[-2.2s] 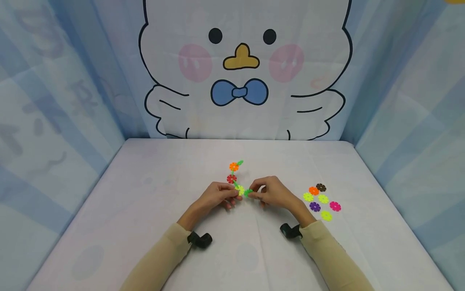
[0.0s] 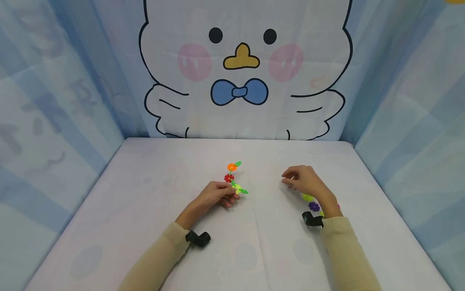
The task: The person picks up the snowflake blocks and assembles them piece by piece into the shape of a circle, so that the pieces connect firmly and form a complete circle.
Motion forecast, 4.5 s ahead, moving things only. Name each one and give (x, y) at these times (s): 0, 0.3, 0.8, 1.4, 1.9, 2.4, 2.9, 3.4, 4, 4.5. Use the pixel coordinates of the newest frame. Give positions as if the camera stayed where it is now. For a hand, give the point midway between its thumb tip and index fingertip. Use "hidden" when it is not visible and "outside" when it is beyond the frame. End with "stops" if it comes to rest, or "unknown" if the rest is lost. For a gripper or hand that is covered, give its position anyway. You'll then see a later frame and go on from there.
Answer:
brown snowflake block: (320, 187) (320, 187) (319, 186) (308, 178) (261, 190) (251, 192) (249, 192) stops
right hand: (283, 180) (311, 181) (321, 186) (306, 178) (264, 190) (254, 191) stops

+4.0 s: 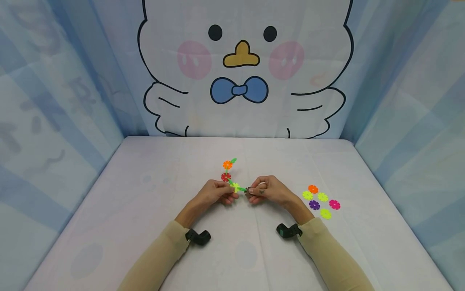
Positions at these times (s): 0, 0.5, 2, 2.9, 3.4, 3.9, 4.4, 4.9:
chain of linked snowflake blocks: (226, 176) (226, 178) (233, 171) (238, 168) stops
orange snowflake block: (313, 189) (313, 189) (313, 189) (313, 189) (313, 189) (313, 189) (315, 187) (286, 183)
right hand: (251, 191) (251, 191) (249, 192) (248, 191) (299, 178) (314, 190) (316, 186) (288, 182)

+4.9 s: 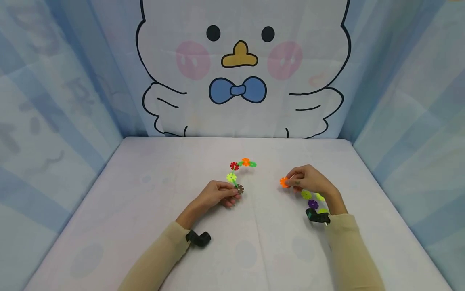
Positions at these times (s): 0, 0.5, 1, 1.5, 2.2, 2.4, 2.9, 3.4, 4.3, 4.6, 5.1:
orange snowflake block: (284, 183) (254, 188) (247, 192) (246, 190) stops
neon yellow snowflake block: (307, 195) (307, 195) (307, 195) (307, 195) (307, 195) (307, 195) (307, 195) (307, 195) (307, 195) (305, 193) (298, 188)
right hand: (287, 182) (256, 188) (250, 191) (249, 191) (246, 193) (246, 193) (245, 193) (244, 194) (303, 191) (306, 194) (300, 186)

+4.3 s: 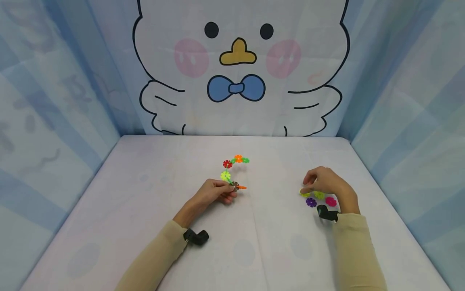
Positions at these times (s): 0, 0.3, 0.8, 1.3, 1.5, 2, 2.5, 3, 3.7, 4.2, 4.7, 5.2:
green snowflake block: (230, 182) (230, 182) (230, 181) (230, 181) (230, 181) (231, 182) (231, 183) (229, 183) (231, 178) (225, 172) stops
brown snowflake block: (235, 186) (235, 186) (235, 186) (235, 186) (235, 186) (236, 187) (235, 187) (234, 187) (234, 183) (227, 179) stops
orange snowflake block: (243, 188) (243, 188) (242, 187) (242, 187) (243, 188) (243, 188) (242, 189) (241, 189) (240, 186) (233, 184) stops
neon yellow snowflake block: (305, 193) (304, 192) (297, 186) (260, 187) (254, 188) (250, 190) (249, 191) (248, 191) (246, 190) (240, 187) stops
right hand: (302, 189) (305, 192) (298, 185) (262, 185) (256, 186) (251, 187) (250, 187) (249, 187) (248, 186) (242, 185) (253, 183) (314, 189)

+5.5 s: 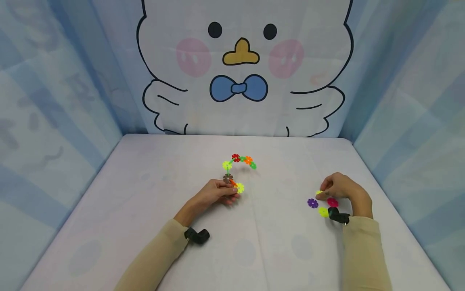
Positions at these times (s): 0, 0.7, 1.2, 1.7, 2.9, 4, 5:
chain of linked snowflake blocks: (235, 158) (235, 158) (235, 159) (235, 160) (236, 160) (243, 158) (245, 160)
neon yellow snowflake block: (320, 193) (273, 186) (250, 188) (247, 187) stops
right hand: (320, 195) (274, 183) (252, 188) (250, 188) (247, 190) (248, 188) (312, 203)

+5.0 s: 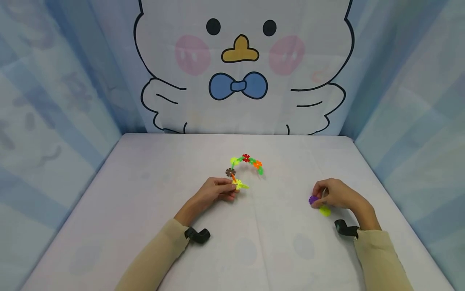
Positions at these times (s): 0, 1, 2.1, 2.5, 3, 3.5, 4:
chain of linked snowflake blocks: (245, 158) (246, 159) (247, 159) (245, 159) (254, 155) (252, 157) (250, 158)
purple snowflake block: (314, 200) (254, 192) (252, 195) (250, 196) (248, 189) (244, 190) (243, 189)
right hand: (312, 202) (255, 189) (252, 191) (251, 191) (250, 186) (253, 189) (318, 195)

